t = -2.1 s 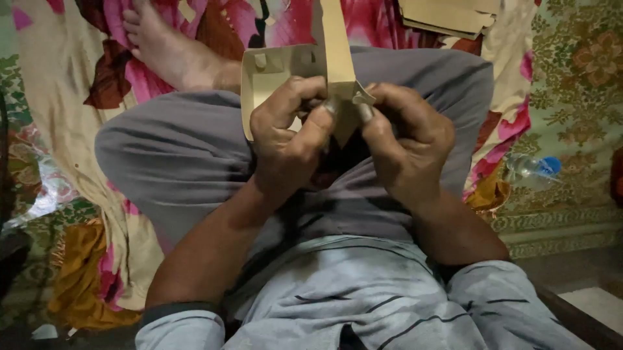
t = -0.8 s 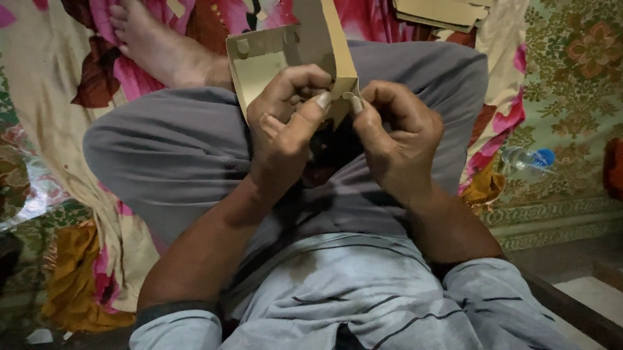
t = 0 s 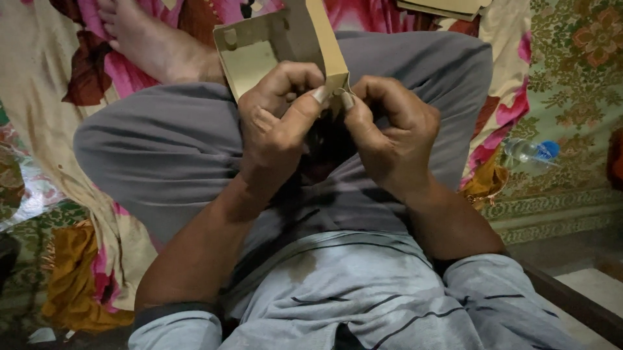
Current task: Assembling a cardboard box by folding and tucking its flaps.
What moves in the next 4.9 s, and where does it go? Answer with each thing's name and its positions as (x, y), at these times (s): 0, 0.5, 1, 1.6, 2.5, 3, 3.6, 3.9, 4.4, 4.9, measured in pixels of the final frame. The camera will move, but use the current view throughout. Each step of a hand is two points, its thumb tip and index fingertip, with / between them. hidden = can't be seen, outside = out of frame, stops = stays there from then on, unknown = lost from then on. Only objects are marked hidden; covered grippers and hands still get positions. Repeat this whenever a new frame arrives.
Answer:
brown cardboard box: (284, 51) (284, 49) (284, 49) (284, 50) (278, 55) (269, 60) (266, 61) (266, 59) (266, 58) (272, 53)
left hand: (316, 99)/(324, 89) (322, 98)/(326, 89) (327, 97)/(332, 91) (326, 99)/(330, 97) (323, 95)/(326, 93) (290, 110)/(291, 106) (290, 110)/(289, 106) (287, 112)/(289, 104) (288, 108)/(290, 98) (284, 103)/(287, 83)
right hand: (352, 101)/(351, 99) (350, 100)/(352, 96) (351, 95)/(354, 95) (358, 96)/(356, 94) (345, 91)/(350, 89) (319, 103)/(321, 97) (318, 102)/(319, 102) (320, 104)/(320, 104) (319, 101)/(319, 103) (328, 94)/(329, 94)

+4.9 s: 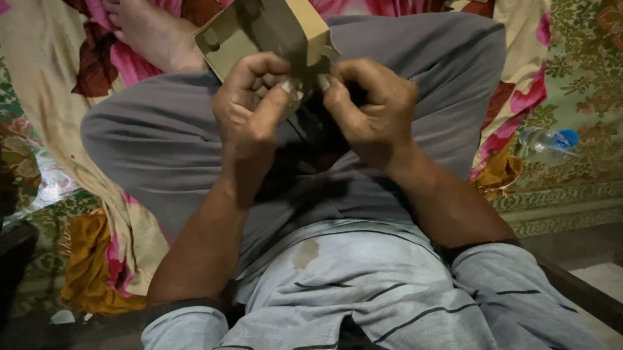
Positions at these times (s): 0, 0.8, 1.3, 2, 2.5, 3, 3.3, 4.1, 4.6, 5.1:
left hand: (284, 92)/(286, 70) (294, 93)/(299, 77) (294, 96)/(302, 81) (298, 89)/(293, 70) (288, 89)/(288, 75) (290, 87)/(290, 77) (293, 87)/(293, 78) (292, 86)/(294, 77) (291, 83)/(290, 74) (296, 87)/(294, 76)
right hand: (329, 82)/(330, 82) (342, 61)/(351, 39) (329, 58)/(334, 44) (323, 66)/(324, 52) (323, 70)/(322, 68) (322, 72)/(324, 69) (319, 72)/(326, 74) (313, 66)/(326, 76) (314, 68)/(325, 75) (325, 77)/(327, 76)

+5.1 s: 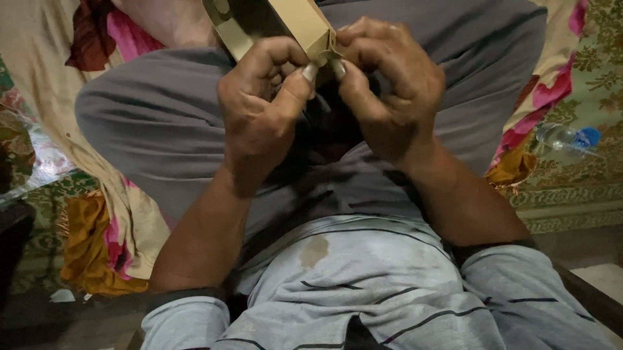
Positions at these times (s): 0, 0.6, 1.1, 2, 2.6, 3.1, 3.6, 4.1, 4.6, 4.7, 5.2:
left hand: (309, 76)/(308, 63) (311, 73)/(311, 70) (312, 73)/(313, 73) (308, 70)/(310, 65) (295, 49)/(305, 57) (301, 55)/(310, 68) (294, 65)/(294, 46) (299, 68)/(299, 60) (304, 67)/(306, 59) stops
right hand: (342, 65)/(344, 65) (342, 66)/(342, 60) (345, 64)/(343, 52) (336, 61)/(338, 50) (333, 61)/(336, 50) (339, 50)/(340, 44) (338, 59)/(340, 53) (339, 58)/(339, 55) (332, 55)/(334, 50) (335, 57)/(334, 48) (329, 51)/(334, 49)

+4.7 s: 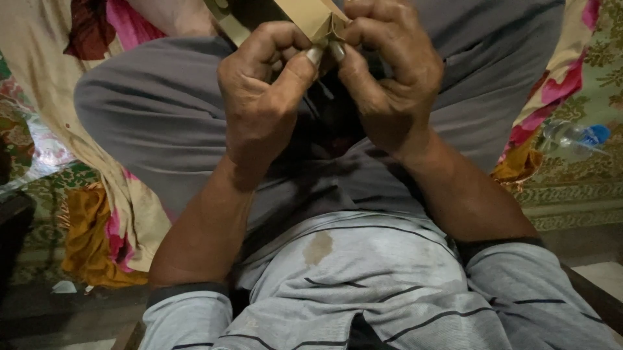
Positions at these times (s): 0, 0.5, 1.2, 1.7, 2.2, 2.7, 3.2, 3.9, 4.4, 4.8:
left hand: (312, 58)/(312, 52) (312, 55)/(315, 55) (311, 56)/(313, 56) (301, 51)/(308, 41) (294, 32)/(306, 45) (286, 38)/(309, 38) (301, 36)/(304, 40) (312, 53)/(309, 37) (314, 53)/(311, 42) (319, 52)/(314, 43)
right hand: (343, 49)/(343, 39) (337, 43)/(343, 41) (338, 46)/(337, 41) (334, 41)/(333, 28) (327, 46)/(325, 35) (328, 46)/(323, 37) (330, 48)/(331, 34) (340, 40)/(336, 27) (344, 43)/(341, 30) (343, 40)/(345, 30)

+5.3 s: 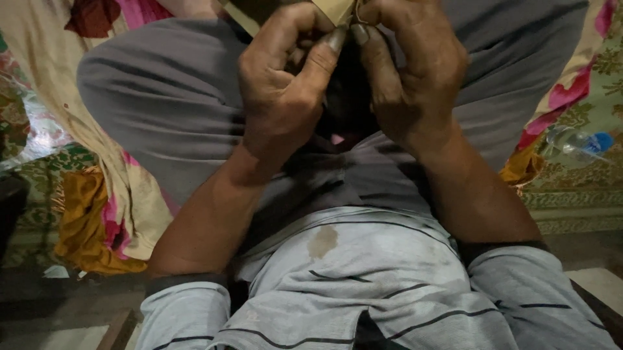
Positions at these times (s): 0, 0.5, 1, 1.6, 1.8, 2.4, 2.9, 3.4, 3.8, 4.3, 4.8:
brown cardboard box: (300, 4) (299, 5) (301, 6) (299, 7) (301, 6) (304, 6) (299, 6) (296, 8) (293, 7) (295, 6) (330, 12)
left hand: (339, 40)/(336, 31) (337, 38)/(332, 39) (339, 42)/(339, 35) (335, 35)/(341, 18) (337, 37)/(343, 26) (334, 38)/(340, 34) (337, 35)/(342, 33) (338, 36)/(342, 41) (335, 34)/(336, 44) (334, 39)/(336, 42) (351, 43)/(338, 58)
right hand: (362, 25)/(361, 17) (353, 25)/(354, 15) (361, 26)/(366, 14) (364, 20)/(363, 8) (364, 21)/(365, 7) (359, 47)/(369, 25) (366, 35)/(371, 13) (360, 21)/(361, 6) (358, 49)/(356, 4) (355, 19)/outside (400, 5)/outside

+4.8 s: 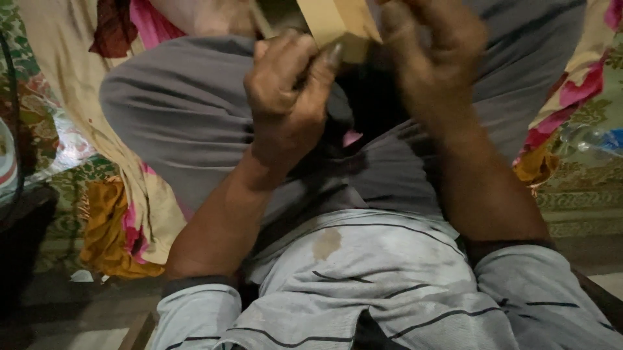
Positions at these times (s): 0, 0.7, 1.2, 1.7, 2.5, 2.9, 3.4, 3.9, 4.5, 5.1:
brown cardboard box: (319, 23) (385, 44) (425, 41) (413, 56) (400, 49) (385, 51) (382, 52) (378, 57) (381, 71) (377, 83)
left hand: (339, 51)/(327, 66) (359, 149)/(374, 128) (342, 126)/(357, 116) (294, 83)/(309, 63) (255, 41)/(278, 33) (251, 40)/(274, 34) (271, 77)/(256, 41) (293, 77)/(274, 39) (309, 79)/(308, 51) (316, 97)/(299, 66)
right hand: (388, 11)/outside outside outside/(489, 1) (472, 83)/(461, 96) (448, 75)/(439, 58) (405, 106)/(421, 67) (427, 60)/(466, 11) (436, 45)/outside (442, 18)/outside (420, 47)/(446, 23)

